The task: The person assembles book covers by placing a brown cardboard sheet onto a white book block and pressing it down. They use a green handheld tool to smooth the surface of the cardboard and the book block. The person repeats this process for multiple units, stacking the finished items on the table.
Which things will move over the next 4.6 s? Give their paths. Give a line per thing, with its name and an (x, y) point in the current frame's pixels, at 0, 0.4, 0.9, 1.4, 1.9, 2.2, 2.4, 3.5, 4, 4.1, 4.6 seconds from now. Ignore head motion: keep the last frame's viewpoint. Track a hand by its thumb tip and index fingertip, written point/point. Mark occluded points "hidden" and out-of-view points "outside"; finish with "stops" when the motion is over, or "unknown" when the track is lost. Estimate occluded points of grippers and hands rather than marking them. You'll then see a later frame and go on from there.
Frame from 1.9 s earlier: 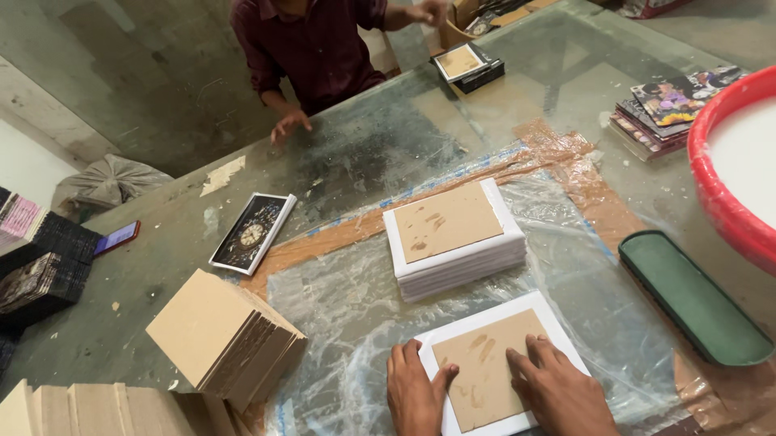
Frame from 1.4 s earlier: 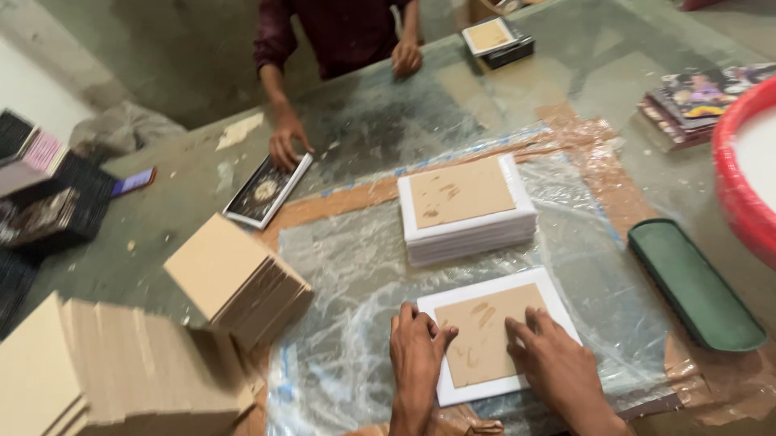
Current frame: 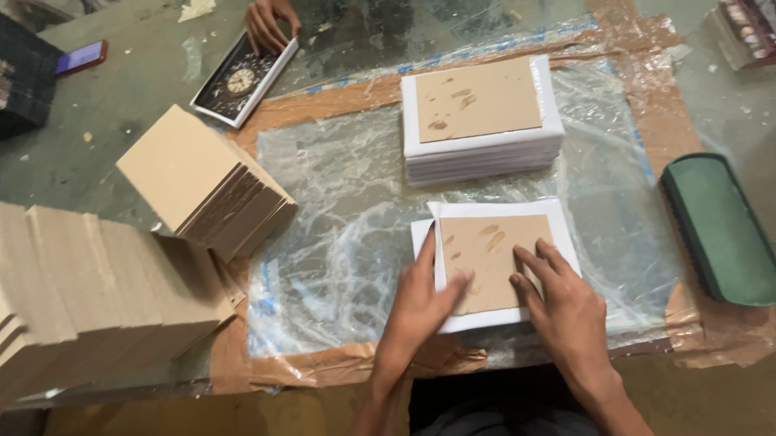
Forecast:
white sheet with glued brown cardboard: (500, 263) (475, 154) (467, 100) stops
green handheld brush: (720, 229) (720, 229) (720, 229) outside outside outside (636, 198) (474, 239) (588, 225) (506, 250) (660, 186)
left hand: (465, 271)/(431, 222) (432, 188)/(397, 132) (420, 117)/(356, 85) (438, 322)/(426, 244) (437, 319)/(426, 244) (430, 314)/(420, 242) (430, 316)/(420, 242) (433, 310)/(424, 237) (565, 336)/(558, 299) (596, 333)/(596, 290) (357, 251)/(308, 218)
right hand: (516, 278)/(521, 248) (562, 287)/(560, 257) (627, 275)/(637, 244) (706, 222)/(729, 167) outside outside (619, 225)/(635, 180) (461, 261)/(468, 204) (551, 234)/(587, 182) (474, 258)/(492, 200) (612, 209)/(617, 189)

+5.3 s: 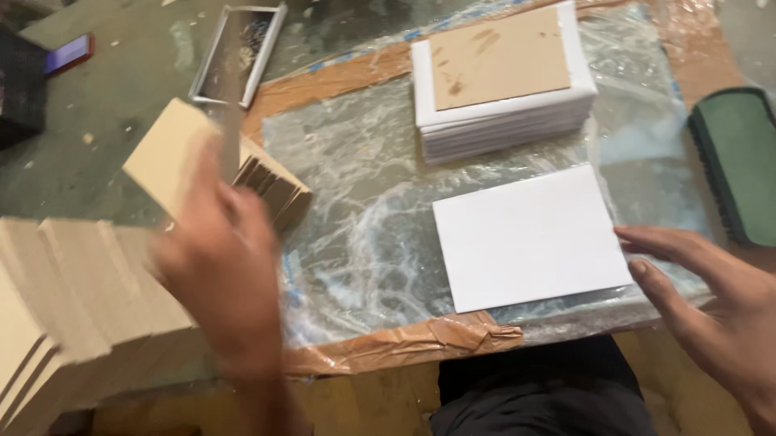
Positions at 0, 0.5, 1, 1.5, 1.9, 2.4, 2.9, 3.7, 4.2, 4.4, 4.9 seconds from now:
brown cardboard sheet: (223, 148) (526, 242) stops
left hand: (236, 212)/(213, 170) (482, 309)/(494, 279) (479, 318)/(491, 283) (474, 246)/(437, 211) (470, 245)/(433, 216) (472, 243)/(436, 215) (474, 260)/(443, 251) (461, 311)/(462, 294) (462, 315)/(462, 303) (468, 317)/(465, 304) (458, 315)/(457, 304)
right hand: (630, 267)/(626, 231) (593, 258)/(590, 229) (588, 266)/(580, 236) (537, 273)/(535, 234) (534, 274)/(530, 234) (538, 273)/(534, 234) (537, 270)/(533, 232) (534, 271)/(531, 233) (531, 266)/(531, 230) (537, 267)/(536, 232) (530, 262)/(530, 229)

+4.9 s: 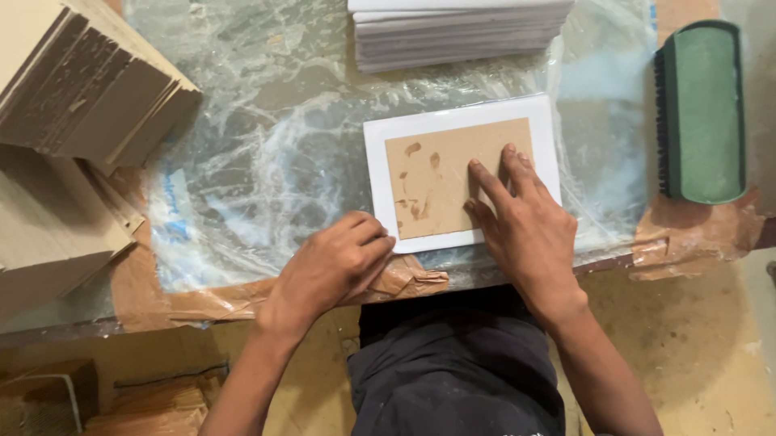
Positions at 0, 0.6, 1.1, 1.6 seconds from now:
left hand: (384, 258)/(384, 246) (402, 222)/(392, 192) (424, 214)/(378, 156) (438, 231)/(387, 160)

